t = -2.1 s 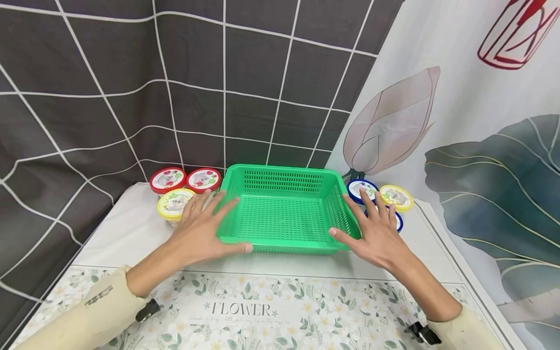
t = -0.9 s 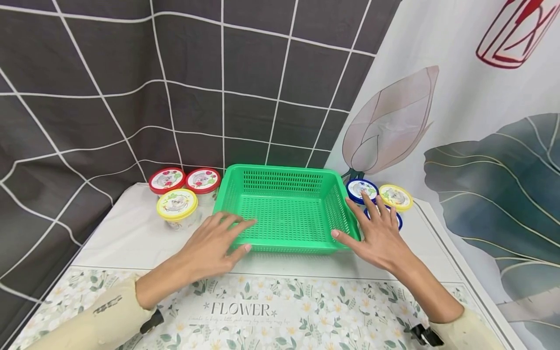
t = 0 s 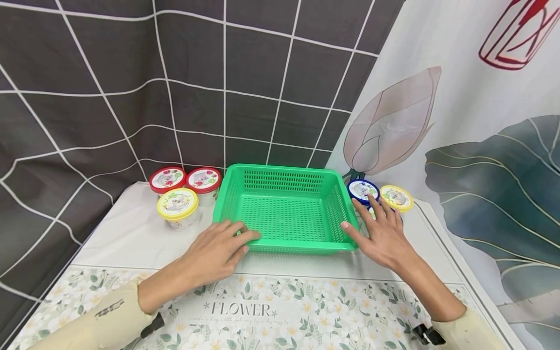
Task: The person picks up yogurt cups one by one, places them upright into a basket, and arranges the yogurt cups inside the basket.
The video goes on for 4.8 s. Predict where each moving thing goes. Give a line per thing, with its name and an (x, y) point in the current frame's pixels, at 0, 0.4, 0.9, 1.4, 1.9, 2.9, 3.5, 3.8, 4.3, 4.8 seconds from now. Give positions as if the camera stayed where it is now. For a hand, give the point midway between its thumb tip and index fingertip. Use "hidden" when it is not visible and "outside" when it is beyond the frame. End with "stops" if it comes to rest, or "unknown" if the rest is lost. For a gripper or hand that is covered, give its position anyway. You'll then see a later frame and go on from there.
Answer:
yogurt cup with blue lid: (381, 223) (381, 223) (381, 223) (381, 223) (381, 223) (376, 223) (377, 223) (377, 220) (376, 213) (375, 205)
right hand: (353, 212) (361, 211) (369, 209) (376, 208) (378, 210) (379, 215) (380, 213) (381, 210) (382, 202) (382, 194)

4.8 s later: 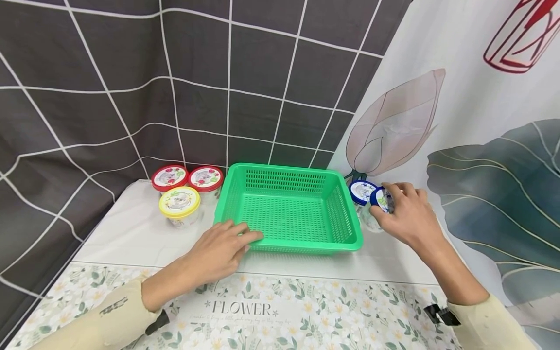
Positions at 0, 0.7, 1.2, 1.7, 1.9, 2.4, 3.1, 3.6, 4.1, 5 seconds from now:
yogurt cup with blue lid: (379, 206) (373, 197) (361, 199) (351, 204) (349, 205) (339, 211) (330, 220) (324, 222) (322, 225) (321, 225)
right hand: (385, 195) (383, 185) (368, 187) (357, 194) (354, 194) (344, 201) (331, 213) (323, 214) (319, 218) (315, 223)

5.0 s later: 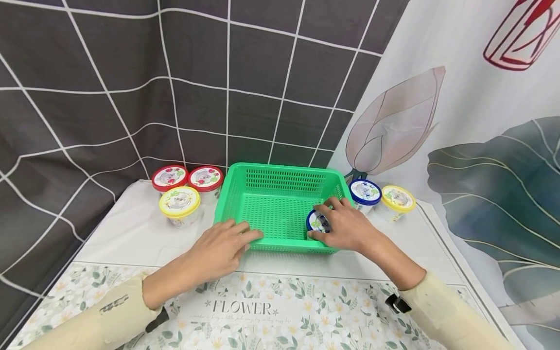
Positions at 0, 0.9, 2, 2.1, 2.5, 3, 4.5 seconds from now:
right hand: (315, 222) (315, 222) (332, 204) (334, 203) (345, 198) (355, 197) (381, 197)

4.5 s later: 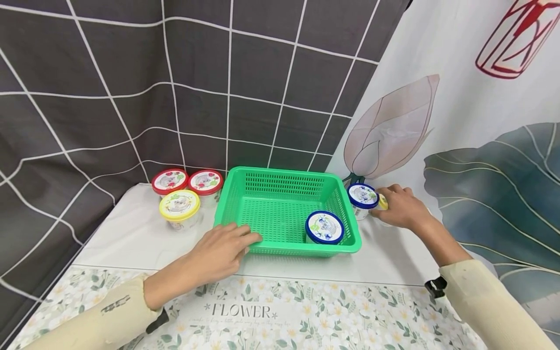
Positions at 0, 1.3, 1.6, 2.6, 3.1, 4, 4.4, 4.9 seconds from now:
yogurt cup with yellow lid: (391, 205) (392, 206) (392, 206) (392, 207) (394, 208) (400, 198) (396, 191) (389, 184)
right hand: (378, 201) (389, 198) (388, 197) (389, 197) (393, 197) (397, 187) (392, 181) (385, 175)

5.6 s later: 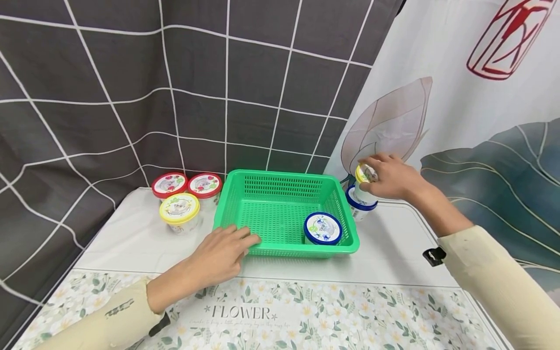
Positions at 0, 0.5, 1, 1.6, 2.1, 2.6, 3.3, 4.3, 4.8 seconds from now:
yogurt cup with yellow lid: (367, 181) (357, 178) (347, 178) (333, 181) (325, 190) (320, 194) (315, 200) stops
right hand: (365, 173) (356, 169) (345, 169) (333, 174) (324, 185) (319, 189) (312, 196) stops

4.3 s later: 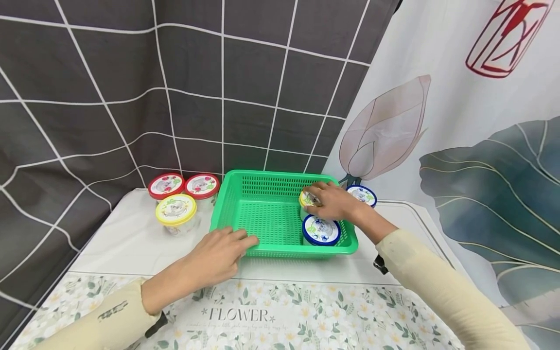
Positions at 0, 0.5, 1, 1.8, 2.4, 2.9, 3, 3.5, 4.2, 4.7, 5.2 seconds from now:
right hand: (308, 198) (307, 198) (307, 197) (316, 193) (324, 190) (331, 189) (332, 189) (337, 187) (345, 186) (353, 186) (354, 190)

